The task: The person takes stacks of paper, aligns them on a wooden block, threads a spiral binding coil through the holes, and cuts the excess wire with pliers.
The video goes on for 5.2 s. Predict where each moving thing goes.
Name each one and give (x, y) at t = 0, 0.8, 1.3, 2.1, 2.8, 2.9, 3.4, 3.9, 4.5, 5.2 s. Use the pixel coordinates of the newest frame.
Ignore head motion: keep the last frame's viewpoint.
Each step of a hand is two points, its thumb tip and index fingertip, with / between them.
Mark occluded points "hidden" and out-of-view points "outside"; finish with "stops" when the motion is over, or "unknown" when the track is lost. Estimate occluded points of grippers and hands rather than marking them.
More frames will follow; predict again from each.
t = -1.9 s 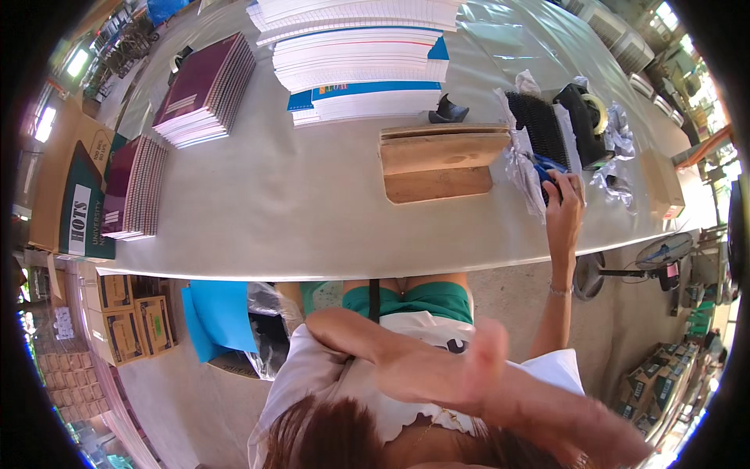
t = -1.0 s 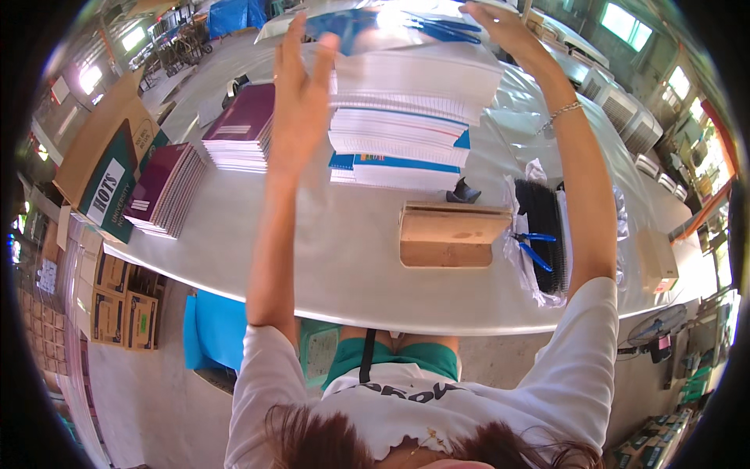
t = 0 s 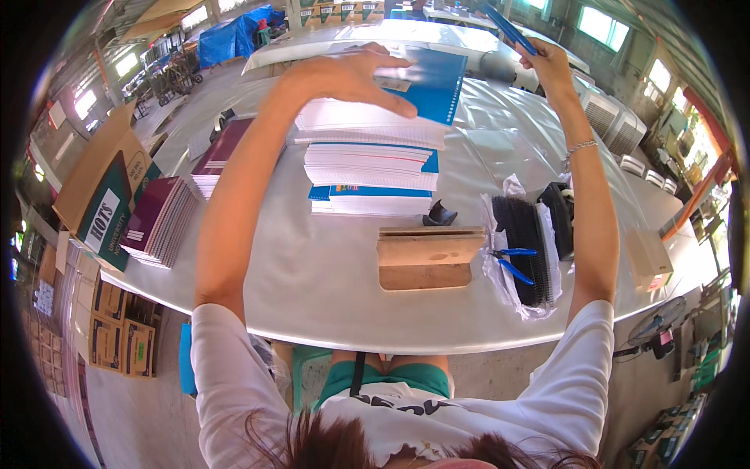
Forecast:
light blue notebook: (404, 82) (383, 71) (384, 72) (272, 30) (543, 230) (553, 283) (516, 230) (420, 229) (361, 247) (343, 248)
blue scissors: (510, 30) (502, 53) (501, 60) (412, 22) hidden hidden hidden hidden hidden hidden
wooden block stand: (428, 257) (428, 257) (428, 257) (428, 257) (400, 269) (394, 274) (397, 280) stops
black spiral binding coil: hidden hidden hidden hidden hidden hidden hidden hidden (540, 227) (500, 200)
left hand: (408, 110)/(397, 64) (412, 109)/(390, 63) (411, 109)/(395, 78) outside outside (570, 89)/(560, 81) (476, 216)/(476, 191) (367, 226)/(358, 201) (308, 251)/(296, 223) (446, 277)/(424, 234)
right hand: (518, 47)/(513, 40) (512, 61)/(506, 60) (511, 82)/(500, 70) (439, 38)/(438, 36) (448, 244)/(441, 238) (479, 258)/(467, 241) (499, 271)/(511, 255) (465, 274)/(470, 259) (537, 227)/(541, 225) (514, 215)/(503, 205)

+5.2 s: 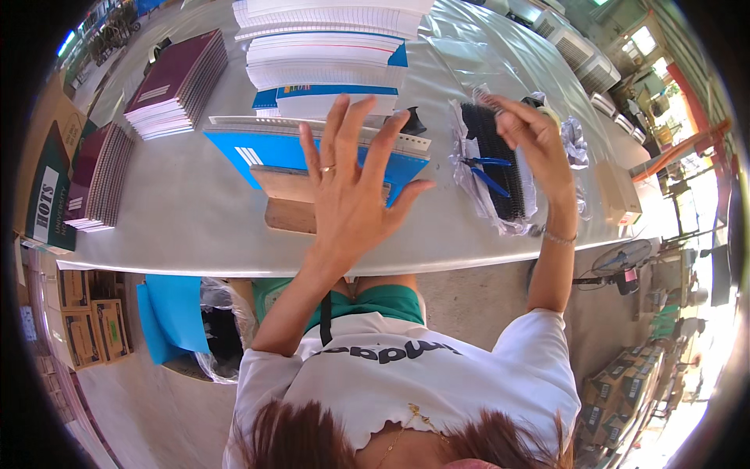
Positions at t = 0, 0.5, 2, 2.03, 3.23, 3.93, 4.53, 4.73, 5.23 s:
wooden block stand: (293, 199) (293, 199) (287, 199) (288, 198) (288, 247) stops
black rubber pad: (411, 121) (411, 121) (403, 122) (405, 123) (464, 126) (461, 129) (425, 122) (412, 130) (409, 123)
black spiral binding coil: (486, 100) (459, 144) (462, 190) (463, 190) (463, 175) (464, 178) (451, 161) (442, 159) (449, 163)
left hand: (426, 180)/(400, 127) (424, 155)/(402, 133) (428, 173)/(423, 155) (429, 173)/(425, 155) (430, 166)/(433, 151) (434, 164)/(426, 143) (401, 168)/(367, 144) (400, 170)/(367, 145) (398, 162)/(365, 129)
right hand: (503, 118)/(489, 105) (460, 156)/(451, 135) (407, 158)/(405, 137) (409, 157)/(406, 136) (503, 111)/(447, 98) (488, 113)/(440, 105) (442, 117)/(410, 121) (432, 138)/(404, 129) (399, 126)/(391, 118)

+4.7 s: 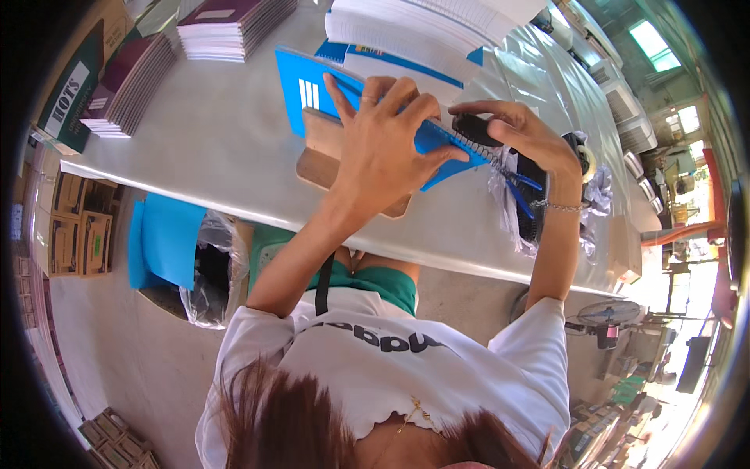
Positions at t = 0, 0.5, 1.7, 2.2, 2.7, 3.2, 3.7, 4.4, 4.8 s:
light blue notebook: (357, 111) (363, 114) (396, 129) (392, 132) (396, 122) (382, 118) (371, 118) (382, 120) (369, 115)
black rubber pad: (476, 129) (471, 123) (454, 108) (446, 95) (451, 72) (403, 62) (378, 82) (371, 58) (340, 61)
black spiral binding coil: (498, 164) (498, 171) (496, 164) (484, 166) (471, 139) (435, 118) (422, 124) (418, 113) (398, 105)
left hand: (455, 161)/(434, 127) (458, 154)/(438, 112) (421, 123)/(399, 87) (385, 102)/(360, 59) (372, 99)/(345, 47) (345, 83)/(316, 28) (336, 82)/(311, 37) (320, 72)/(311, 36) (314, 75)/(305, 36)
right hand: (502, 141)/(467, 126) (466, 121)/(455, 111) (458, 89)/(428, 92) (448, 65)/(424, 82) (446, 41)/(410, 63) (392, 44)/(383, 60) (362, 44)/(364, 63) (367, 12)/(349, 52) (324, 42)/(336, 59)

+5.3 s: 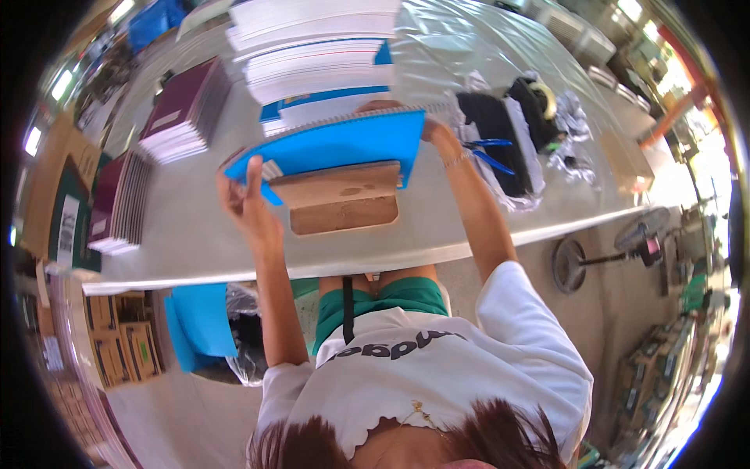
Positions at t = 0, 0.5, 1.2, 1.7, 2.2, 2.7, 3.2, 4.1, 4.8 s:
light blue notebook: (334, 147) (343, 157) (342, 155) (340, 155) (344, 155) (160, 205) (201, 236) (193, 236) (193, 236)
blue-handled cutting pliers: (486, 151) (487, 149) (287, 201) (293, 231) (446, 172) (447, 189) stops
black rubber pad: (305, 136) (338, 146) stops
black spiral binding coil: (346, 118) (351, 136) (330, 139) (331, 138) (340, 138) (105, 203) (168, 229) hidden hidden
left hand: (258, 161)/(245, 153) (267, 178)/(262, 173) (272, 184)/(270, 163) (268, 197)/(271, 171) (271, 187)/(271, 168) (109, 267)/(111, 260) (166, 273)/(163, 276) outside outside
right hand: (370, 126)/(358, 114) (480, 155)/(494, 136) (284, 226)/(308, 176) (284, 239)/(305, 235) (431, 180)/(449, 164) (448, 164)/(453, 148) outside outside outside

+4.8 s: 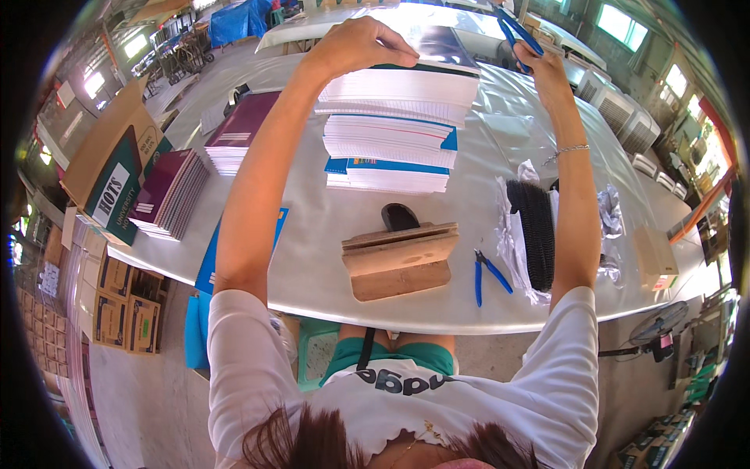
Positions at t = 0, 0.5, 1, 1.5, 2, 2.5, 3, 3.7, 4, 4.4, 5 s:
dark blue notebook: (416, 49) (403, 5) (462, 61) (527, 150) (473, 199) (408, 219) (365, 217) (377, 223) (382, 226) (362, 218) (358, 217)
blue scissors: (518, 32) (477, 25) (432, 53) (432, 53) (432, 53) (432, 53) (432, 53) hidden hidden hidden hidden
wooden block stand: (398, 261) (398, 261) (398, 261) (398, 261) (398, 261) (400, 264) (348, 257) stops
black spiral binding coil: hidden hidden hidden hidden hidden hidden (550, 216) (558, 198) (498, 215) (494, 226) (480, 229)
left hand: (411, 63)/(410, 56) outside unknown
right hand: (513, 45)/(509, 46) (481, 41)/(479, 35) (509, 22)/outside (530, 196)/(536, 173) (494, 229)/(497, 211) (467, 245)/(467, 227) (543, 219)/(550, 213) (552, 199)/(549, 192) (502, 227)/(497, 208) (484, 230)/(480, 210) (469, 236)/(465, 218)

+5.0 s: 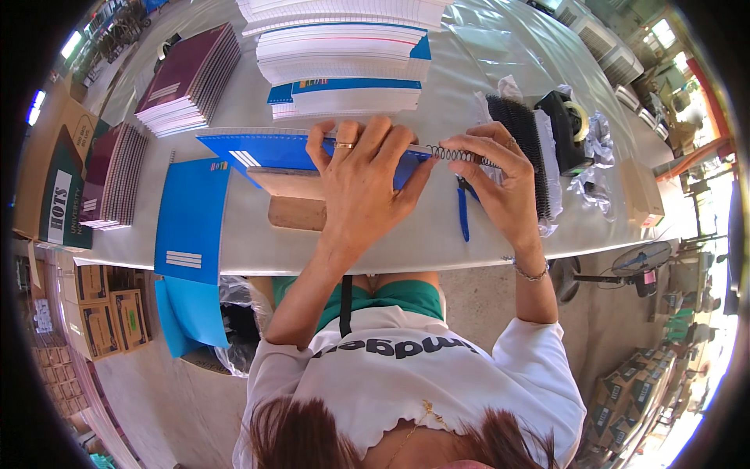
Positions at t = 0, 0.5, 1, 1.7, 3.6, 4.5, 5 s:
dark blue notebook: (307, 155) (302, 152) (311, 176) (292, 158) (319, 164) (339, 165) (342, 161)
wooden block stand: (299, 199) (299, 199) (308, 194) (301, 217) stops
black rubber pad: (360, 145) (360, 145) (360, 145) (408, 135) (450, 140) (410, 123) (408, 118)
black spiral binding coil: (469, 156) (462, 157) (464, 254) (471, 231) (481, 192) (483, 159) (484, 155)
left hand: (429, 163)/(406, 146) (431, 168)/(414, 143) (415, 242)/(422, 229) (435, 214)/(430, 196) (419, 184)/(386, 141) (392, 165)/(352, 135) (394, 162)/(356, 130)
right hand: (455, 164)/(449, 142) (453, 160)/(449, 152) (391, 149)/(380, 132) (420, 144)/(397, 118) (429, 132)/(411, 122) (409, 158)/(395, 134) (408, 137)/(405, 100)

